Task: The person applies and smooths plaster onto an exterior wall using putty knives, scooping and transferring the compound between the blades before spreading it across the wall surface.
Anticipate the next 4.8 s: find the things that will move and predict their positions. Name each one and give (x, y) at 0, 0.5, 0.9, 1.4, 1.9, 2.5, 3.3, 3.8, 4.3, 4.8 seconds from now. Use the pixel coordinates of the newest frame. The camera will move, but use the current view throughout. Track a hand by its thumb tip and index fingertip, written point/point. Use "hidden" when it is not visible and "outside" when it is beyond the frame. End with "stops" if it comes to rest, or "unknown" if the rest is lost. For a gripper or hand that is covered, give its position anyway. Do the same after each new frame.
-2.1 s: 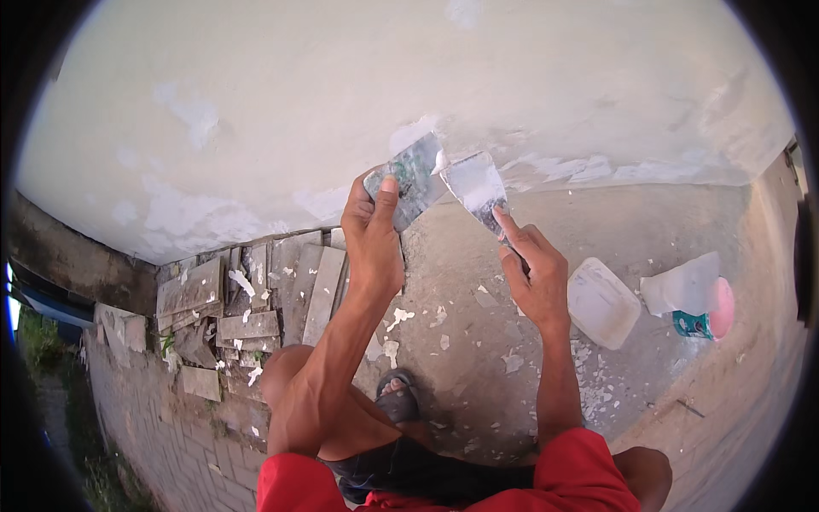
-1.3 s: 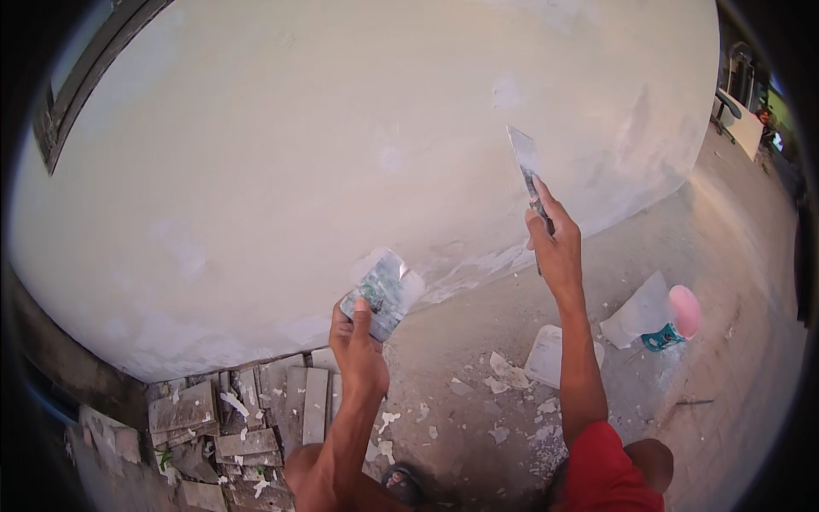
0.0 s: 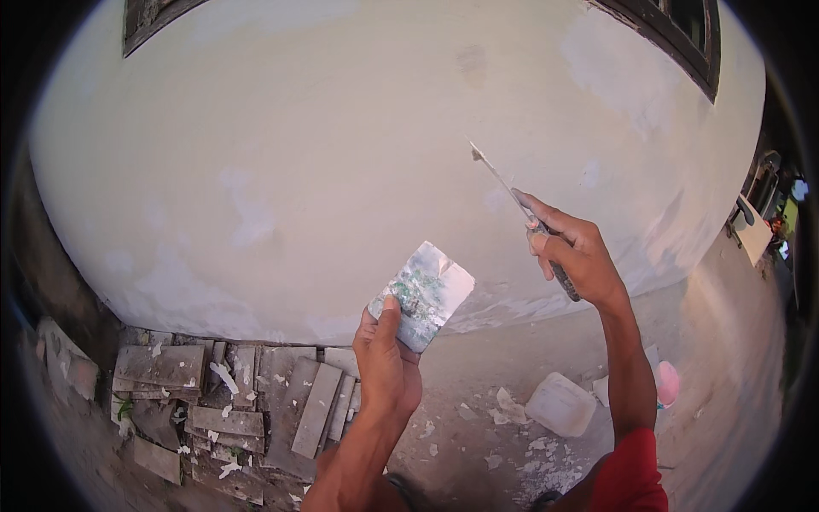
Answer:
putty knife with dark handle: (509, 192) (516, 256) (502, 89) (505, 111) (496, 98) (503, 49) (401, 86) (572, 176) (506, 261) (541, 94)
flat rectangular metal scraper blade: (424, 294) (407, 294) (409, 286) (396, 287) (400, 290) (414, 278) (428, 293) (388, 287) (417, 280) (418, 282)
left hand: (389, 297)/(397, 288) (379, 294)/(382, 287) (376, 289)/(381, 280) (358, 293)/(365, 282) (365, 294)/(371, 282) (384, 280)/(391, 275) (403, 291)/(410, 286) (355, 295)/(361, 284) (391, 288)/(394, 274) (394, 292)/(398, 280)
right hand: (536, 239)/(518, 204) (560, 291)/(538, 256) (520, 132)/(508, 95) (521, 147)/(513, 115) (513, 138)/(507, 102) (525, 109)/(514, 62) (455, 118)/(408, 87) (588, 212)/(579, 179) (551, 307)/(534, 271) (565, 152)/(554, 112)

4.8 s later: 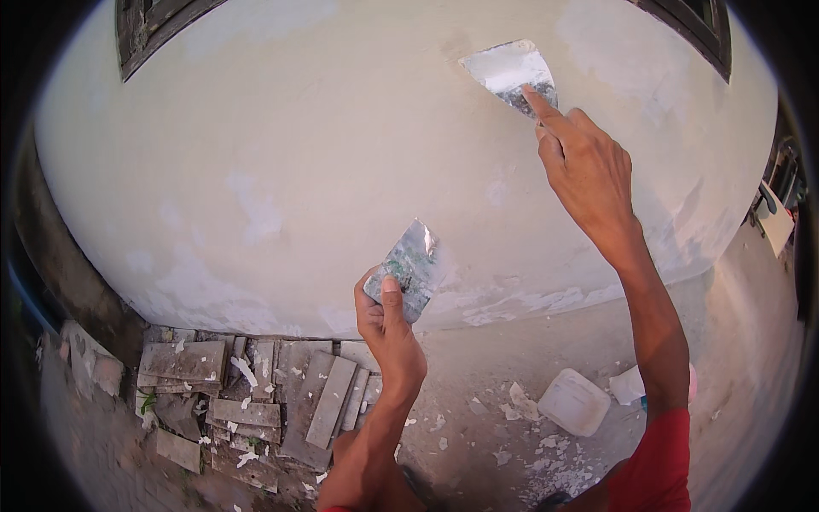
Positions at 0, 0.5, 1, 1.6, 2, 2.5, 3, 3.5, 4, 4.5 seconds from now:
putty knife with dark handle: (520, 79) (477, 62) (519, 136) (579, 25) outside outside (584, 23) (575, 21) (566, 138) (482, 285)
left hand: (385, 280)/(390, 269) (382, 279)/(388, 269) (370, 280)/(373, 270) (379, 271)/(382, 265) (380, 269)/(387, 264) (376, 271)/(381, 265) (373, 270)/(380, 263) (374, 270)/(379, 262) (367, 267)/(375, 258) (390, 267)/(395, 257)
right hand: (549, 136)/(534, 96) (486, 111)/(479, 80) (542, 167)/(531, 140) (591, 68)/(581, 41) (588, 25)/(586, 8) (583, 14)/outside (589, 57)/(588, 37) (589, 52)/(584, 32) (599, 183)/(586, 161) (521, 326)/(500, 294)

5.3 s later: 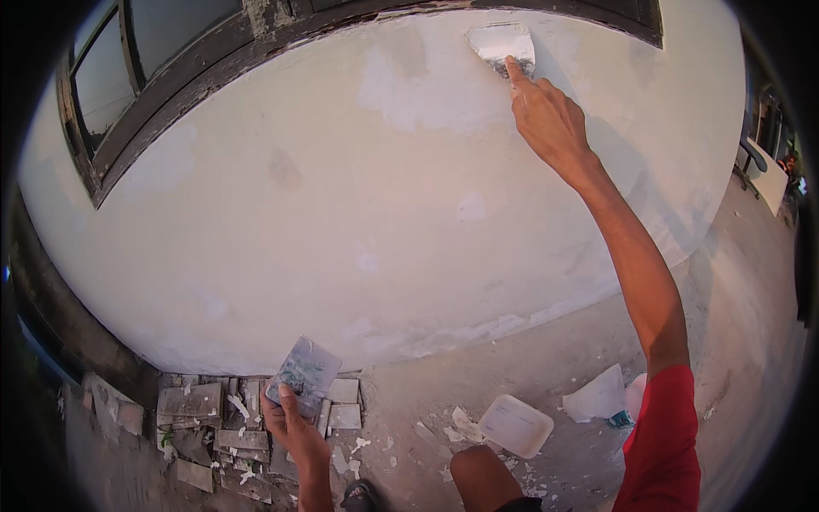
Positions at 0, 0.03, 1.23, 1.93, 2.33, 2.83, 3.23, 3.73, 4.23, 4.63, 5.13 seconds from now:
putty knife with dark handle: (507, 52) (506, 58) (550, 77) (538, 101) (552, 69) (570, 73) (566, 68) (600, 76) (596, 73) (582, 114) (545, 60)
flat rectangular metal scraper blade: (305, 375) (305, 376) (233, 448) (235, 453) (239, 449) (240, 452) (240, 449) (246, 445) (245, 451) stops
left hand: (281, 387)/(287, 379) (280, 389)/(286, 381) (216, 467)/(218, 456) (217, 468)/(220, 458) (218, 465)/(221, 456) (220, 469)/(223, 459) (220, 465)/(224, 457) (225, 462)/(229, 453) (224, 467)/(227, 458) stops
right hand: (520, 97)/(512, 67) (517, 104)/(511, 74) (556, 123)/(555, 91) (542, 137)/(545, 110) (546, 107)/(546, 85) (579, 109)/(575, 83) (573, 116)/(572, 82) (587, 99)/(592, 86) (582, 106)/(583, 88) (583, 146)/(580, 118) (549, 107)/(546, 77)

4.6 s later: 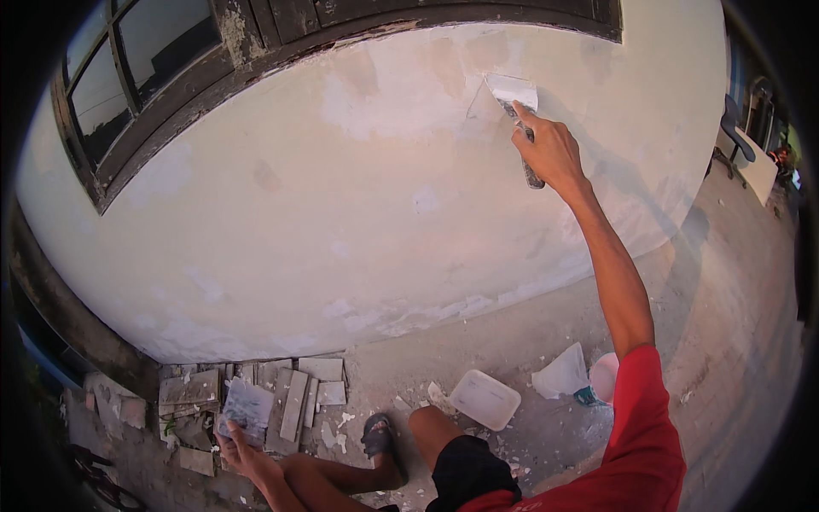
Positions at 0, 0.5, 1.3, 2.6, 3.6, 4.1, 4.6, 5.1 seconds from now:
putty knife with dark handle: (516, 100) (470, 58) (365, 295) (429, 285) (453, 68) (418, 62) (417, 87) (422, 95)
flat rectangular metal scraper blade: (244, 411) (248, 409) (313, 327) (347, 322) (327, 319) (319, 326) stops
left hand: (227, 425)/(228, 417) (230, 424)/(231, 416) (291, 331)/(295, 319) (328, 320)/(330, 314) (304, 327)/(305, 320) (299, 330)/(299, 325) stops
right hand: (517, 129)/(516, 103) (474, 100)/(475, 72) (423, 325)/(388, 296) (482, 307)/(455, 286) (471, 108)/(461, 77) (433, 101)/(425, 70) (426, 127)/(423, 95) (428, 136)/(427, 105)

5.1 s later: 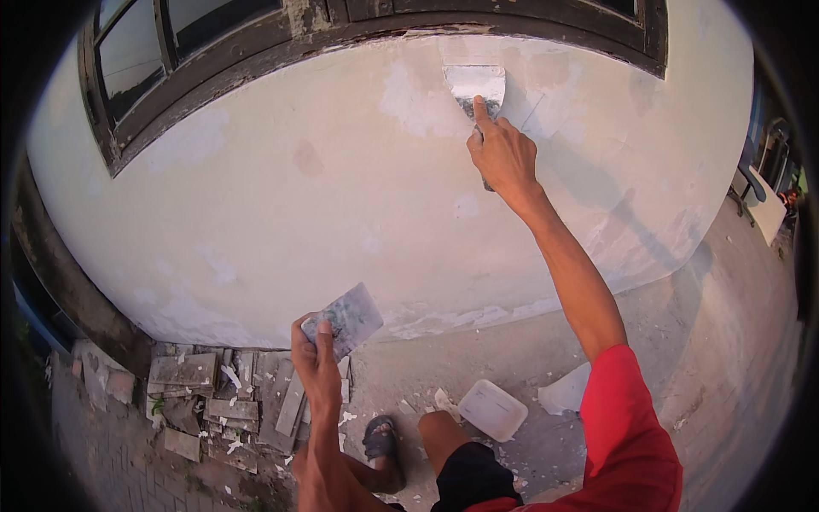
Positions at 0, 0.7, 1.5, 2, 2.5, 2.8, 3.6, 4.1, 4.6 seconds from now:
putty knife with dark handle: (477, 92) (477, 110) (495, 135) (482, 159) (502, 164) (513, 104) (519, 149) (586, 138) (557, 154)
flat rectangular metal scraper blade: (344, 320) (344, 319) (349, 321) (351, 321) (353, 322) (361, 321) (351, 327) (349, 329) (341, 332)
right hand: (479, 135)/(481, 103) (480, 150)/(479, 117) (494, 174)/(498, 139) (490, 188)/(489, 154) (511, 197)/(510, 164) (515, 158)/(517, 123) (529, 184)/(525, 151) (582, 167)/(580, 139) (563, 184)/(567, 155)

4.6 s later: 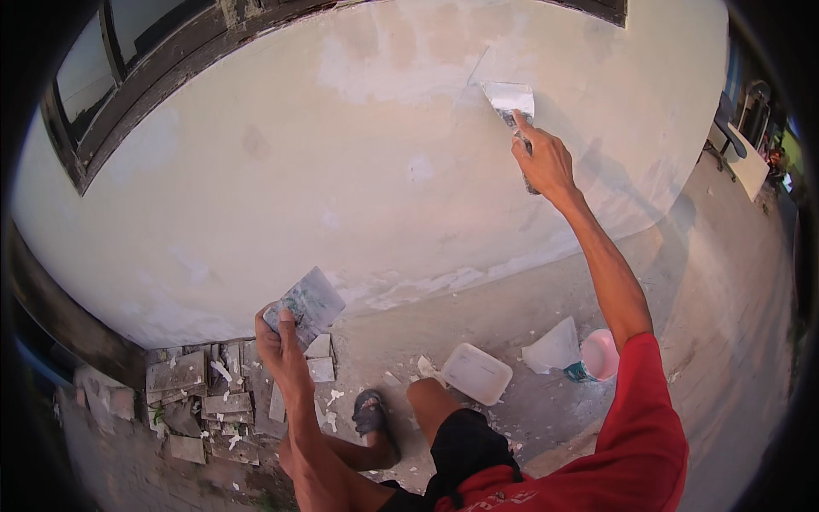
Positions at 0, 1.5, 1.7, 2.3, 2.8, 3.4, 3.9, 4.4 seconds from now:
putty knife with dark handle: (513, 106) (472, 244) (489, 284) (524, 368) (487, 364) (483, 386) (501, 383) (493, 390)
flat rectangular metal scraper blade: (306, 306) (311, 304) (302, 311) (413, 341) (451, 366) (451, 368) (412, 369) (450, 385)
left hand: (288, 309)/(290, 302) (289, 311)/(291, 304) (282, 315)/(285, 312) (396, 344)/(399, 343) (434, 372)/(439, 371) (432, 374)/(437, 371) (396, 362)/(385, 358) (436, 393)/(438, 394)
right hand: (522, 136)/(524, 107) (484, 258)/(482, 238) (498, 299)/(493, 291) (542, 382)/(537, 369) (510, 373)/(510, 372) (502, 389)/(501, 388) (522, 396)/(514, 392) (510, 393)/(512, 386)

